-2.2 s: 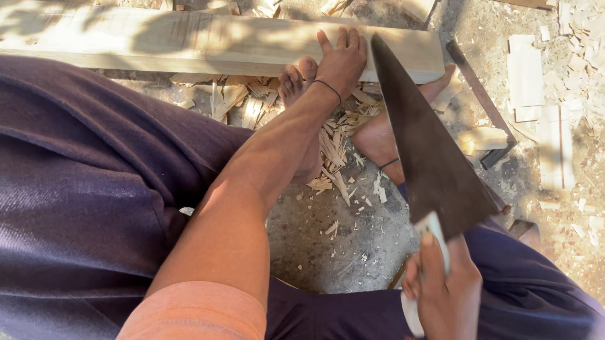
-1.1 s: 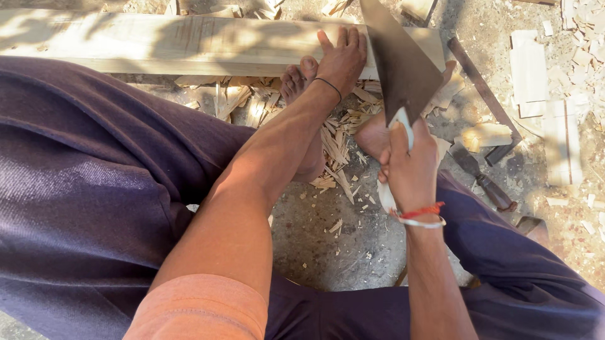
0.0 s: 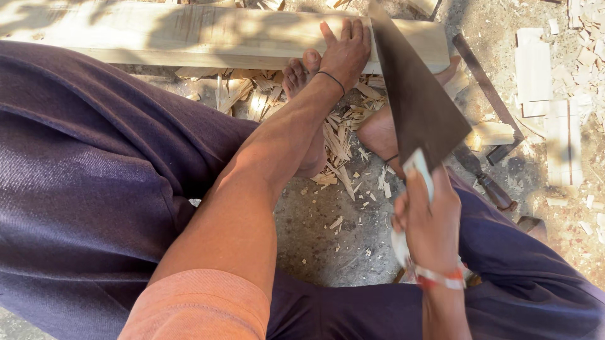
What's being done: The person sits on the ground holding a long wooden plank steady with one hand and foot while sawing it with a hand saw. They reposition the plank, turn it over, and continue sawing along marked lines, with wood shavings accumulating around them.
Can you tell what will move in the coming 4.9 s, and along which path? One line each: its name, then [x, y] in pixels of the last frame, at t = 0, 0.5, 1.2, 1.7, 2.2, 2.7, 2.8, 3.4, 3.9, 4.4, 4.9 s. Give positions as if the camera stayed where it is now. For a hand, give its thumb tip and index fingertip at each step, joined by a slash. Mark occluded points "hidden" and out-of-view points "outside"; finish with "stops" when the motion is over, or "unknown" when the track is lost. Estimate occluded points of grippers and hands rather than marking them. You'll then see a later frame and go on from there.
hand saw with white handle: [423, 115] [457, 185] [423, 94] [469, 201] [447, 179] [410, 60] [415, 81] [434, 157] [440, 172] [439, 164] [419, 129]
right hand: [413, 179]/[407, 171] [452, 265]/[452, 240] [412, 145]/[405, 149] [457, 260]/[454, 243] [451, 256]/[453, 227] [400, 118]/[393, 125] [405, 151]/[398, 157] [429, 234]/[424, 214] [437, 251]/[439, 227] [433, 235]/[432, 210] [407, 195]/[403, 182]

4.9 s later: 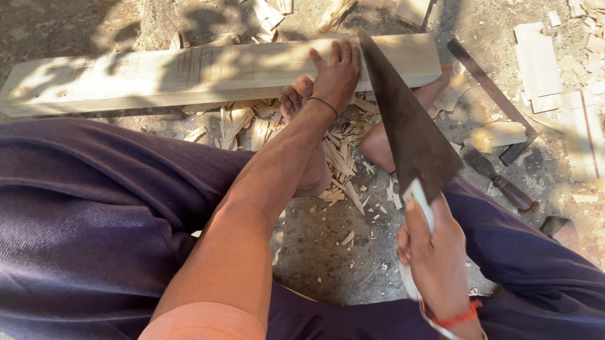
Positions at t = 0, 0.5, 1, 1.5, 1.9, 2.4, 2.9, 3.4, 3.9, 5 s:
hand saw with white handle: [418, 140] [446, 178] [427, 150] [419, 134] [456, 204] [447, 180] [432, 143] [448, 185] [453, 177] [479, 231]
right hand: [412, 208]/[408, 194] [453, 263]/[446, 243] [425, 220]/[421, 212] [411, 198]/[406, 187] [453, 269]/[452, 248] [447, 262]/[444, 234] [429, 206]/[423, 202] [446, 266]/[447, 241] [460, 259]/[454, 237] [492, 301]/[496, 278]

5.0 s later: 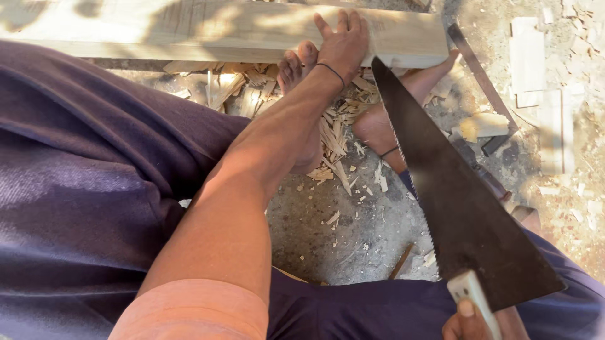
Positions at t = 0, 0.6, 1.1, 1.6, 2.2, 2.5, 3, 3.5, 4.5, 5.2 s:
long wooden plank: [213, 31] [206, 30] [197, 29] [206, 29] [198, 31] [199, 32] [200, 32] [200, 29] [202, 18] [174, 41]
hand saw with white handle: [463, 215] [441, 184] [409, 72] [473, 181] [426, 122] [411, 75] [419, 115] [453, 224] [512, 217] [475, 176]
left hand: [349, 51]/[358, 19] [347, 48]/[356, 18] [348, 46]/[354, 16] [342, 60]/[355, 17] [345, 48]/[353, 16] [340, 53]/[352, 16] [342, 53]/[352, 22] [335, 51]/[349, 16] [323, 57]/[340, 19] outside
right hand: [470, 281]/[474, 260] [438, 265]/[444, 237] [399, 133]/[393, 136] [466, 268]/[468, 240] [414, 186]/[407, 183] [398, 130]/[391, 131] [403, 181]/[397, 170] [463, 297]/[477, 270] [497, 298]/[454, 291] [479, 232]/[457, 224]

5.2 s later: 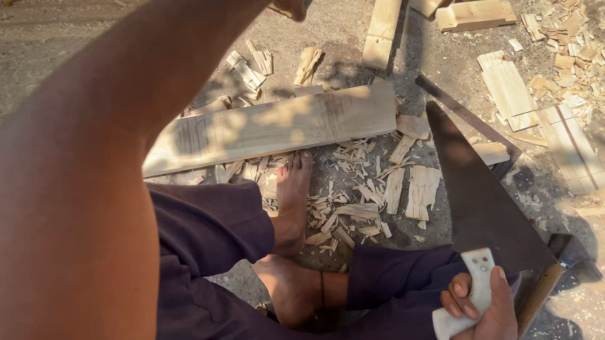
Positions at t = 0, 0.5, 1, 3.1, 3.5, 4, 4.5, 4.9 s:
long wooden plank: [189, 143] [206, 144] [229, 138] [247, 146] [244, 148] [61, 99] [188, 86] [212, 151]
hand saw with white handle: [482, 208] [418, 159] [419, 131] stops
left hand: [299, 53]/[292, 34] [272, 120]/[251, 120] [268, 138]/[250, 126] [276, 165]/[256, 146] [256, 163]/[231, 154] [318, 201]/[321, 177] [133, 83]/[145, 84] [149, 177]/[165, 176]
right hand: [504, 270]/[477, 263] [418, 222]/[409, 223] [405, 112]/[414, 128] [401, 127]/[401, 122] [401, 134]/[405, 137] [374, 165]/[369, 160] [354, 136]/[348, 146] [362, 109]/[367, 123]

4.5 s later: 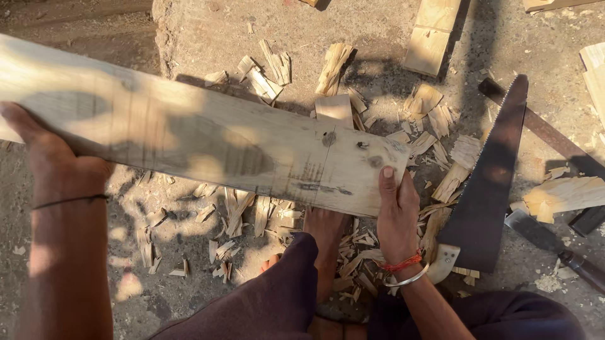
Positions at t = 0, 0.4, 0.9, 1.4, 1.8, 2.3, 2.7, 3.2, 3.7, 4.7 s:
long wooden plank: [180, 127] [224, 176] [225, 160] [219, 168] stops
hand saw with white handle: [484, 196] [484, 196] [484, 196] [478, 211] [527, 238] [463, 298] outside outside outside outside
left hand: [128, 115]/[147, 108] [169, 190]/[187, 185] [202, 186]/[211, 194] [253, 168]/[258, 175] [171, 176]/[180, 178] [56, 244]/[81, 239] outside outside/[27, 155] [143, 232]/[146, 187] [239, 162]/[227, 132]
right hand: [387, 173]/[380, 174] [401, 126]/[407, 139] [451, 179]/[457, 172] [430, 252]/[436, 275] [511, 251]/[503, 250] [489, 275]/[459, 267] outside outside outside outside

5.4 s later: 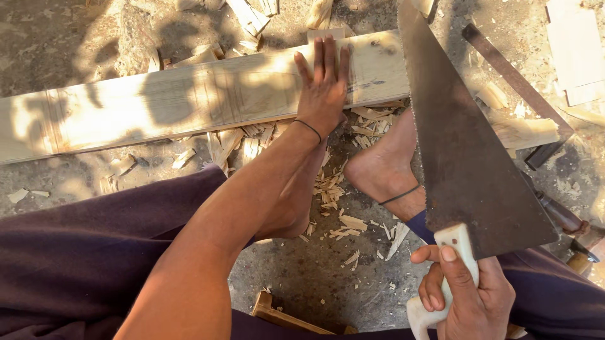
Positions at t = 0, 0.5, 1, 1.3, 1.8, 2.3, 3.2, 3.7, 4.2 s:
long wooden plank: [203, 97] [210, 89] [197, 88] [200, 90] [208, 96] [207, 95] [227, 75] [228, 74] [231, 80]
hand saw with white handle: [468, 170] [485, 179] [469, 165] [450, 153] [446, 112] [451, 100] [566, 202] [437, 175] [433, 174]
left hand: [337, 100]/[341, 47] [332, 102]/[338, 67] [342, 79]/[347, 51] [353, 80]/[356, 52] [357, 88]/[360, 60] [357, 87]/[361, 57] [345, 77]/[360, 36] [340, 80]/[360, 34] [341, 86]/[360, 45]
right hand: [451, 251]/[444, 236] [453, 259]/[448, 243] [447, 255]/[443, 228] [437, 239]/[433, 224] [459, 178]/[440, 164] [481, 156]/[454, 149] [557, 290]/[550, 248] [457, 241]/[434, 222] [453, 237]/[429, 217]

